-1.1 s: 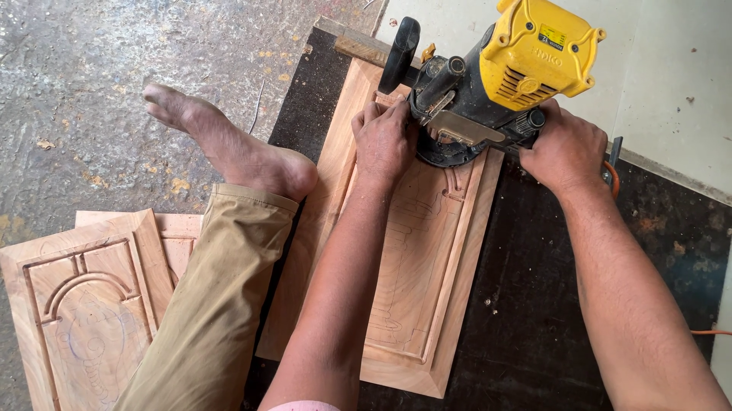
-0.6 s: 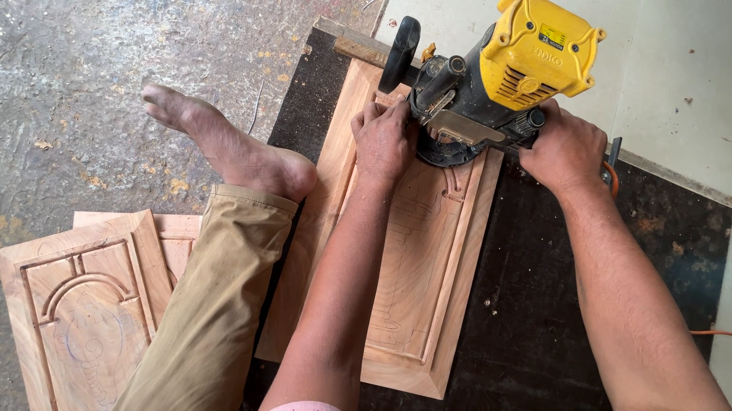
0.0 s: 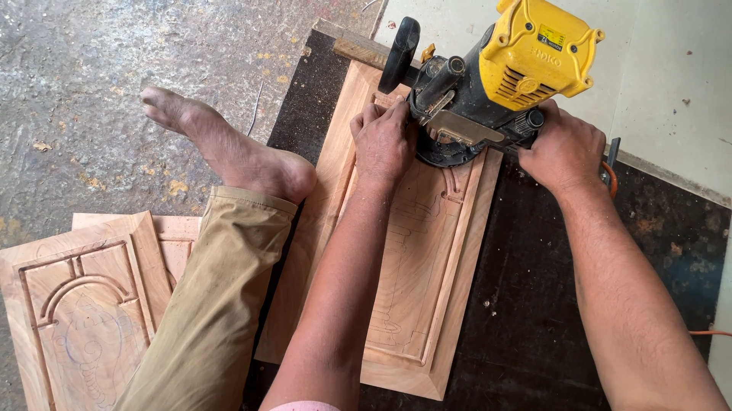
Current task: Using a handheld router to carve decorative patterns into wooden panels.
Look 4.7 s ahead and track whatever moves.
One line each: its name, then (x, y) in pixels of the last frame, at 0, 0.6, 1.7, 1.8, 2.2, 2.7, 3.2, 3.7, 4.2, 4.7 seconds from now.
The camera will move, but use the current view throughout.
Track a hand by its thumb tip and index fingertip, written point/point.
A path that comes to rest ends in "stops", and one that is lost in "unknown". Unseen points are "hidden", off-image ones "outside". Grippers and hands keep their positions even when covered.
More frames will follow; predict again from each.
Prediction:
yellow and black handheld router: (494, 87) (496, 86) (492, 103) (492, 100) (488, 97) (488, 105) (491, 108) (488, 105) (494, 98) (494, 96)
left hand: (417, 124)/(409, 112) (420, 122)/(410, 108) (414, 133)/(409, 114) (413, 130)/(408, 114) (414, 131)/(408, 116) (412, 136)/(410, 118) (413, 140)/(410, 118) (411, 138)/(408, 118) (415, 131)/(408, 114) (415, 127)/(409, 117)
right hand: (522, 147)/(542, 113) (523, 148)/(543, 112) (519, 160)/(540, 128) (518, 159)/(540, 127) (519, 156)/(538, 125) (514, 159)/(538, 127) (516, 162)/(540, 133) (518, 160)/(541, 128) (522, 155)/(540, 124) (522, 154)/(542, 124)

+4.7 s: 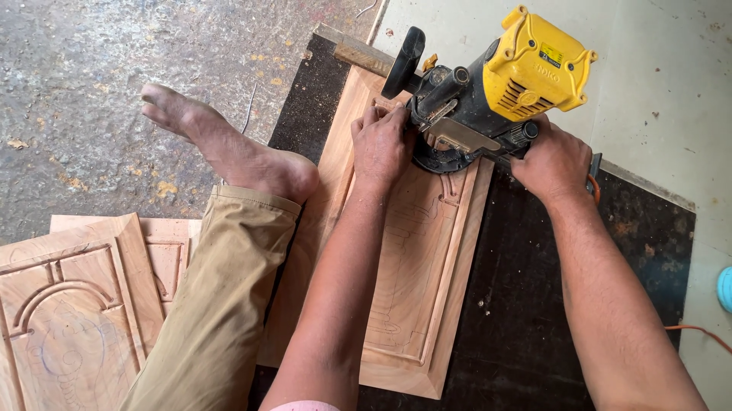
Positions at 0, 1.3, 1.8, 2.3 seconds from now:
yellow and black handheld router: (489, 98) (479, 150) (641, 233) (637, 248)
left hand: (415, 128)/(409, 118) (414, 149)/(414, 127) (377, 293)/(356, 263) (312, 294)/(253, 263)
right hand: (515, 154)/(533, 125) (513, 180)/(539, 165) (564, 293)/(565, 288) (583, 292)/(560, 261)

